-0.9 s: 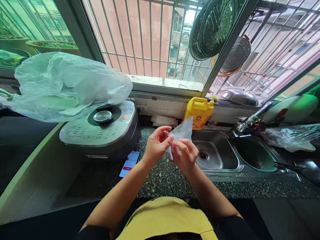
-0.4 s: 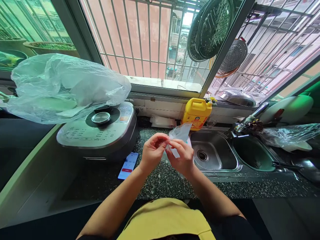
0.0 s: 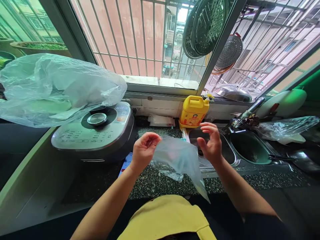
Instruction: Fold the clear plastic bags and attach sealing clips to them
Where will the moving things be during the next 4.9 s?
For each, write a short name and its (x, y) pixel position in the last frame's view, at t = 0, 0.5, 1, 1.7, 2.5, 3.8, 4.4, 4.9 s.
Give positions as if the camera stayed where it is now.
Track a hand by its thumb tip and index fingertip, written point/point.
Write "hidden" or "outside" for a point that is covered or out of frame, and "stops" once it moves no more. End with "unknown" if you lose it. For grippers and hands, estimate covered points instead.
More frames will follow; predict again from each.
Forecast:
translucent plastic zip bag: (181, 159) (178, 155) (179, 161) (171, 153) (177, 151) (190, 153) (179, 132) (159, 133)
left hand: (160, 139)/(159, 139) (166, 136)/(166, 136) (169, 137)/(173, 137) (162, 142)/(165, 143) (173, 173)/(169, 156) (171, 142)/(168, 146) (172, 117)/(171, 121) (143, 107)/(144, 110)
right hand: (199, 139)/(199, 130) (190, 162)/(191, 165) (177, 132)/(184, 139) (190, 146)/(192, 144) (185, 134)/(189, 137) (214, 131)/(217, 136) (220, 116)/(213, 110) (175, 155)/(169, 160)

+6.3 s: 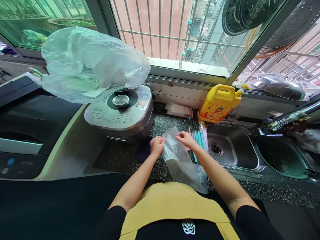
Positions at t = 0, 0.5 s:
left hand: (165, 139)/(165, 140) (169, 134)/(171, 136)
right hand: (175, 137)/(176, 137) (180, 130)/(179, 131)

